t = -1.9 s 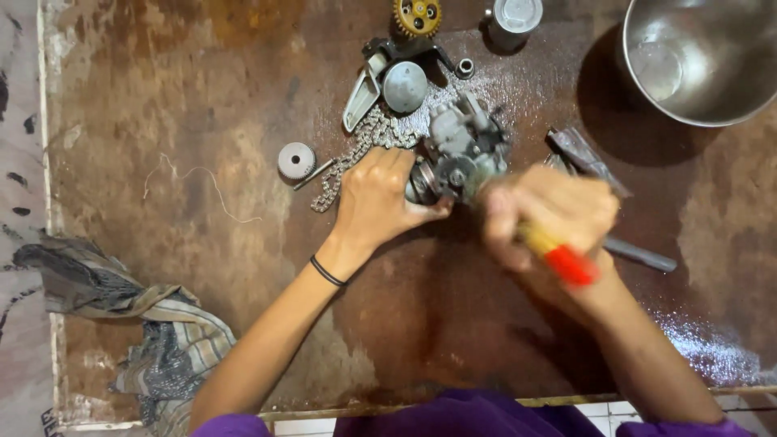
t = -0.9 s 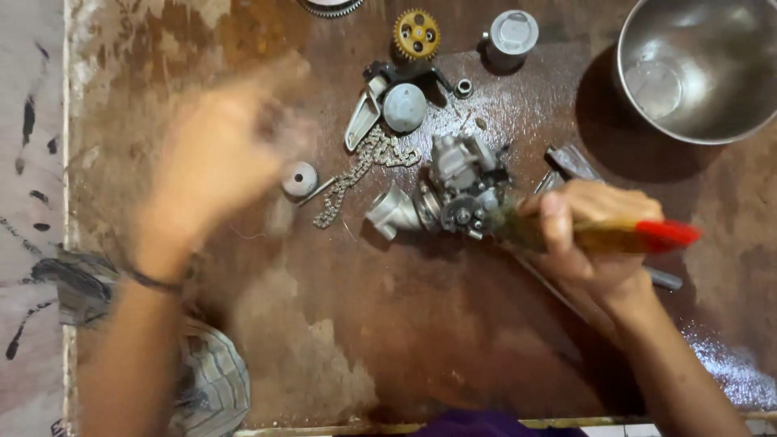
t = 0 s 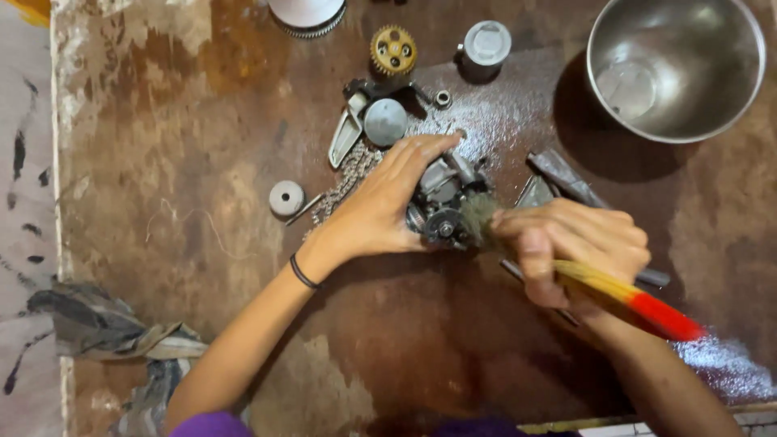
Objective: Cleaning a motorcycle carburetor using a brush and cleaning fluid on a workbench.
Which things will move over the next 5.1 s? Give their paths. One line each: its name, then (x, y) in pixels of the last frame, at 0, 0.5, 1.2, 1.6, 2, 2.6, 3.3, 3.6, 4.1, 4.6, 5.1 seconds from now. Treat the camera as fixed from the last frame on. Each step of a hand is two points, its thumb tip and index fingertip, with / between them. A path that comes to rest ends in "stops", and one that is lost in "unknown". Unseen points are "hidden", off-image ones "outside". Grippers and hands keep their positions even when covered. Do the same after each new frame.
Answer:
grey metal carburetor: (446, 200) (441, 195) (447, 214) (448, 201) (451, 198) (452, 204) (449, 200) (451, 200) (453, 217) (470, 215) (462, 199)
yellow paintbrush with red tip: (566, 268) (539, 238) (565, 271) (530, 298) (558, 277) (589, 252) (580, 263) (590, 249) (755, 275) outside (675, 62)
left hand: (444, 242)/(458, 133) (428, 253)/(448, 97) (417, 273)/(467, 139) (434, 246)/(456, 149) (435, 245)/(454, 142) (438, 241)/(454, 145) (434, 244)/(451, 146) (434, 242)/(448, 145) (448, 259)/(474, 160) (468, 251)/(484, 163) (462, 230)/(469, 135)
right hand: (519, 224)/(507, 238) (524, 197)/(502, 207) (528, 216)/(507, 226) (495, 258)/(498, 254) (517, 242)/(516, 237) (532, 221)/(531, 223) (531, 221)/(534, 214) (530, 223)/(530, 218) (709, 226)/(682, 224) outside (639, 63)/(656, 56)

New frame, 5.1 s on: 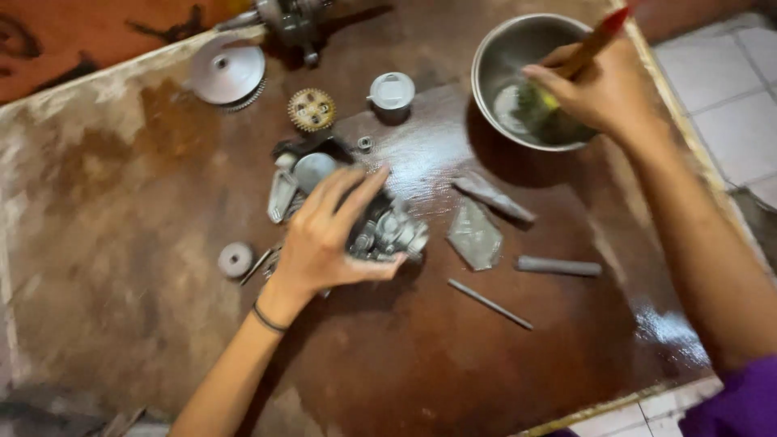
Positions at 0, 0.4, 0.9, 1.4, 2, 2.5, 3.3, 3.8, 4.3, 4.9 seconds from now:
grey metal carburetor: (381, 231) (370, 230) (365, 229) (376, 230) (380, 226) (385, 224) (385, 224) (383, 223) (385, 222) (376, 218)
yellow paintbrush with red tip: (566, 75) (534, 219) (507, 267) (466, 303) (457, 308) (427, 327) (435, 315) (443, 338) (443, 307) (430, 296)
left hand: (400, 257)/(382, 171) (389, 250)/(373, 170) (383, 246)/(379, 167) (355, 205)/(375, 168) (361, 210)/(373, 173) stops
right hand: (536, 81)/(550, 72) (483, 196)/(476, 185) (440, 238)/(438, 232) (419, 251)/(423, 254) (426, 258)/(423, 261) (401, 269)/(405, 271) (405, 266)/(405, 266) (417, 265)/(411, 269) (414, 258)/(412, 262) (405, 250)/(400, 256)

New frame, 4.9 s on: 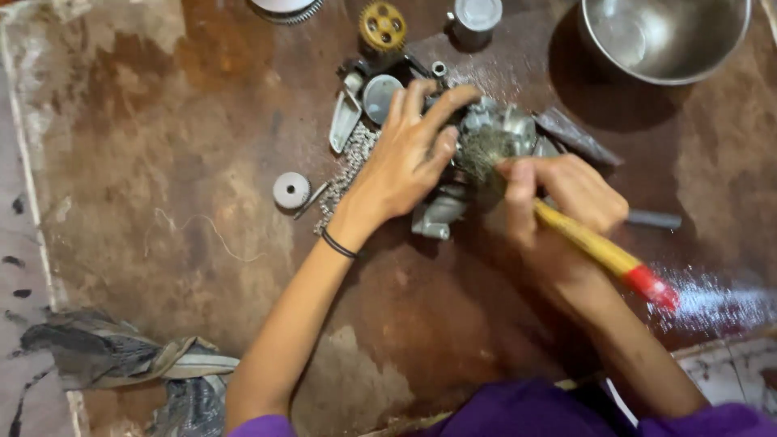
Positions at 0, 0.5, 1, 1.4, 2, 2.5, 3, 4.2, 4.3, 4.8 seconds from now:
grey metal carburetor: (469, 143) (471, 149) (467, 151) (468, 148) (463, 150) (469, 148) (467, 147) (448, 168) (441, 168) (447, 180)
yellow paintbrush with red tip: (552, 218) (565, 228) (546, 228) (506, 259) (548, 238) (523, 248) (468, 274) (593, 114) (524, 108) (450, 90)
left hand: (460, 133)/(471, 93) (453, 136)/(472, 93) (453, 141)/(472, 99) (445, 128)/(469, 103) (441, 131)/(467, 105) (441, 133)/(466, 101) (433, 135)/(464, 99) (425, 142)/(456, 99) (423, 142)/(454, 103) (421, 144)/(439, 119)
right hand: (529, 168)/(515, 177) (524, 176)/(516, 185) (509, 190)/(507, 189) (463, 219)/(483, 200) (473, 200)/(493, 184) (475, 197)/(490, 183) (427, 224)/(445, 200) (477, 112)/(496, 120) (461, 131)/(486, 140) (445, 121)/(485, 116)

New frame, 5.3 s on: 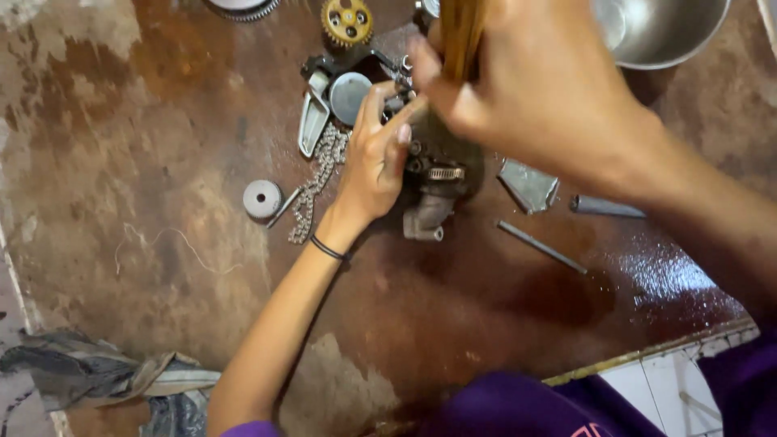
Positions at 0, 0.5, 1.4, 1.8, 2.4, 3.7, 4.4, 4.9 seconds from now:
grey metal carburetor: (437, 158) (436, 176) (437, 145) (438, 141) (442, 131) (428, 133) (432, 131) (435, 134)
yellow paintbrush with red tip: (456, 55) (443, 79) (534, 246) (520, 250) (558, 230) (619, 82) (583, 22) (591, 37)
left hand: (404, 137)/(422, 103) (409, 135)/(423, 117) (401, 131)/(433, 88) (399, 126)/(431, 90) (399, 120)/(429, 78) (438, 152)/(423, 72) (441, 159)/(426, 76) (440, 162)/(431, 79)
right hand: (424, 72)/(458, 72) (427, 121)/(473, 109) (482, 210)/(491, 192) (473, 230)/(484, 191) (510, 198)/(516, 173) (533, 77)/(523, 67) (525, 16)/(501, 41) (544, 27)/(520, 45)

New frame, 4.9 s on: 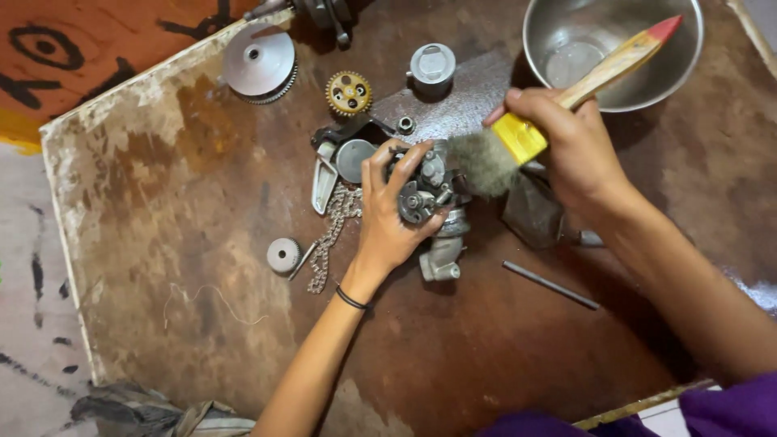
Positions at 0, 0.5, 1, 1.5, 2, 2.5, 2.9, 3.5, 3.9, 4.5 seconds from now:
yellow paintbrush with red tip: (561, 104) (556, 140) (558, 99) (545, 79) (535, 73) (543, 77) (588, 120) (579, 97) (582, 107) (579, 217)
right hand: (518, 100)/(502, 115) (516, 136)/(503, 149) (518, 92)/(506, 104) (508, 73)/(498, 91) (492, 72)/(489, 83) (504, 75)/(492, 94) (536, 106)/(520, 123) (518, 90)/(504, 106) (527, 95)/(509, 114) (527, 155)/(510, 166)

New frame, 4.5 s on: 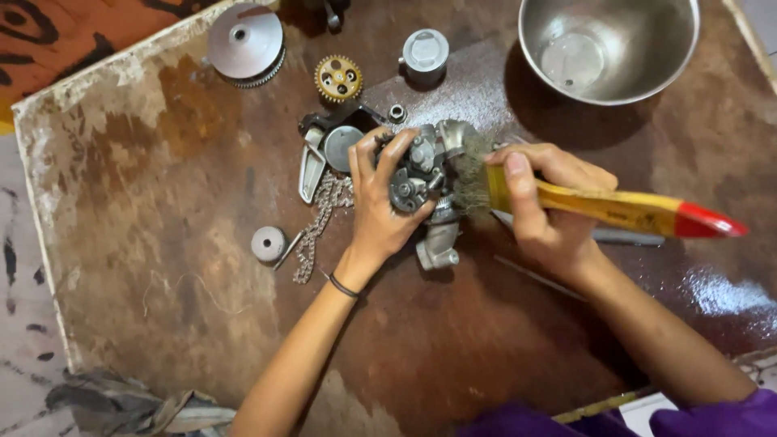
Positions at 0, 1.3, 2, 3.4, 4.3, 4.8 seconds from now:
yellow paintbrush with red tip: (573, 202) (580, 154) (581, 171) (588, 152) (578, 74) (517, 43)
right hand: (522, 138)/(504, 150) (542, 129)/(534, 128) (540, 124)/(526, 125) (532, 119)/(523, 123) (522, 73)/(519, 81) (468, 73)/(477, 61)

